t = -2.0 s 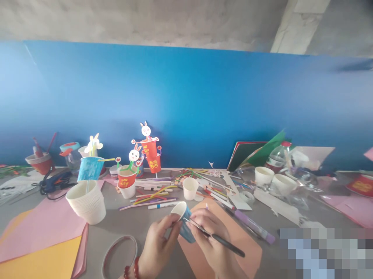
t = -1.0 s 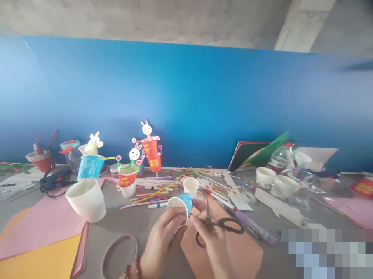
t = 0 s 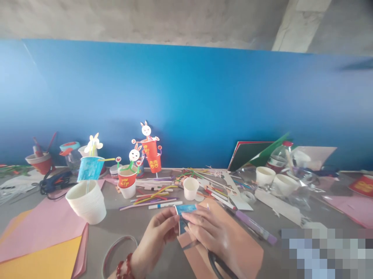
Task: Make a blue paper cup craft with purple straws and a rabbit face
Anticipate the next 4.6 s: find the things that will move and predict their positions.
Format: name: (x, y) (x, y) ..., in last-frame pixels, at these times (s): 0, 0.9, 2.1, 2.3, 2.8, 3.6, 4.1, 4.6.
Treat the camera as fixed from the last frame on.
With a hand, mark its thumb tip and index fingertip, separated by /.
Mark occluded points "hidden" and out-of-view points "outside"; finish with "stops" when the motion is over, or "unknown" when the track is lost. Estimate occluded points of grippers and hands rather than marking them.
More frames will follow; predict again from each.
blue paper cup: (185, 215) (181, 203) (181, 207) (182, 207) (182, 205) (178, 207) (170, 217) (170, 217)
black-handled scissors: (207, 252) (211, 239) (204, 248) (207, 244) (208, 235) (211, 231) (209, 235) (208, 236)
left hand: (181, 215)/(181, 220) (180, 216)/(182, 214) (183, 218)/(185, 222) (186, 219)/(185, 220) (182, 215)/(185, 217) (179, 218)/(180, 204) (174, 216)/(162, 198) (175, 219)/(162, 202)
right hand: (187, 228)/(182, 233) (191, 223)/(197, 238) (191, 224)/(194, 242) (190, 223)/(196, 242) (189, 218)/(197, 233) (191, 218)/(193, 233) (190, 219)/(189, 239) (189, 219)/(187, 232)

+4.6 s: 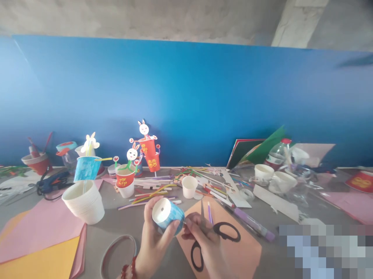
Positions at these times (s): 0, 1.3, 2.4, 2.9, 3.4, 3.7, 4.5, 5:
blue paper cup: (168, 216) (170, 228) (170, 225) (173, 238) (171, 247) (171, 229) (169, 221) (168, 221)
black-handled scissors: (206, 234) (200, 239) (203, 240) (203, 248) (205, 260) (203, 243) (207, 233) (208, 232)
left hand: (174, 217)/(160, 201) (180, 219)/(176, 211) (176, 214)/(175, 209) (183, 231)/(182, 227) (184, 232)/(181, 229) (178, 217)/(179, 213) (173, 221)/(163, 204) (174, 225)/(159, 206)
right hand: (188, 218)/(185, 231) (181, 236)/(192, 248) (183, 231)/(195, 246) (179, 248)/(194, 259) (176, 262)/outside (181, 236)/(195, 250) (187, 219)/(187, 239) (190, 215)/(191, 240)

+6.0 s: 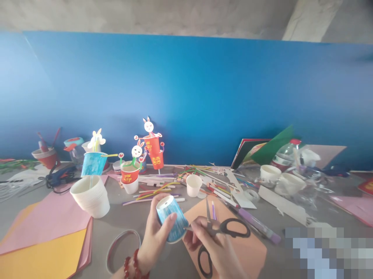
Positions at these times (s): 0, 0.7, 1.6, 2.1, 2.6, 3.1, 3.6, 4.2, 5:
blue paper cup: (173, 219) (172, 215) (184, 226) (184, 221) (184, 233) (181, 217) (181, 222) (178, 221) (176, 224)
black-handled scissors: (213, 233) (221, 227) (219, 222) (224, 231) (220, 228) (215, 239) (215, 241) (212, 237) (208, 236)
left hand: (172, 210)/(168, 200) (167, 205)/(168, 192) (185, 247)/(187, 208) (182, 219)/(184, 204) (183, 230)/(189, 224) (182, 209)/(181, 213) (181, 215)/(180, 219) (179, 216)/(180, 217) (177, 216)/(180, 221)
right hand: (192, 220)/(192, 244) (204, 210)/(201, 231) (201, 209)/(194, 214) (205, 210)/(194, 215) (199, 211)/(192, 224) (195, 222)/(187, 231) (193, 228)/(188, 226) (193, 223)/(188, 229) (191, 221)/(185, 231)

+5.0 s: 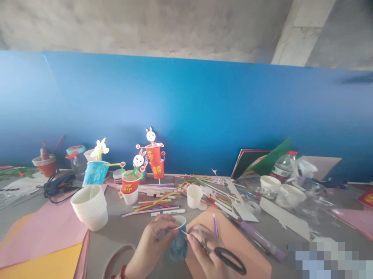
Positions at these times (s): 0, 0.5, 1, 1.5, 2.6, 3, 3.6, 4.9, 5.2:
blue paper cup: (177, 237) (175, 222) (174, 247) (174, 232) (176, 220) (181, 217) (184, 219) (188, 215) (187, 215)
black-handled scissors: (210, 250) (213, 247) (209, 261) hidden (211, 242) (215, 252) (207, 263) (206, 258) (212, 250)
left hand: (178, 229)/(181, 234) (178, 233)/(184, 235) (177, 229)/(178, 240) (179, 231)/(183, 237) (176, 235)/(188, 236) (176, 233)/(183, 237) (177, 227)/(178, 230) (183, 230)/(182, 234) (186, 234)/(186, 239)
right hand: (193, 234)/(187, 245) (194, 230)/(186, 244) (190, 241)/(182, 249) unknown

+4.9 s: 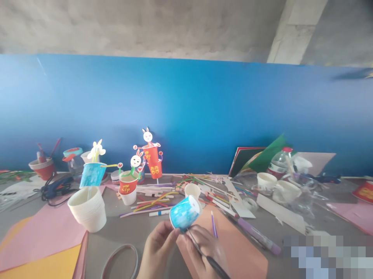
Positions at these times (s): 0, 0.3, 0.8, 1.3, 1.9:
blue paper cup: (185, 213) (184, 213) (174, 221) (174, 220) (176, 224)
black-handled scissors: (203, 254) (209, 247) (205, 255) (208, 253) (213, 243)
left hand: (180, 229)/(179, 233) (182, 232)/(183, 237) (176, 235)/(166, 202) (172, 230)/(169, 209) (172, 233)/(169, 212)
right hand: (187, 235)/(179, 243) (190, 233)/(184, 242) (187, 235)/(178, 238) (191, 233)/(188, 242) (193, 228)/(193, 247)

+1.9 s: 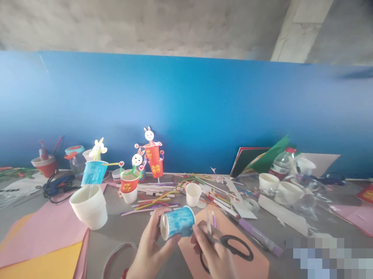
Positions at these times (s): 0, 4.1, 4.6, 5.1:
blue paper cup: (178, 223) (166, 262) (172, 233) (170, 232)
black-handled scissors: (214, 243) (207, 271) (209, 239) (196, 248)
left hand: (174, 232)/(170, 211) (170, 269)/(185, 244) (174, 244)/(174, 216) (159, 240)/(163, 212)
right hand: (195, 227)/(194, 246) (183, 265)/outside (191, 223)/(188, 221) (197, 241)/(191, 245)

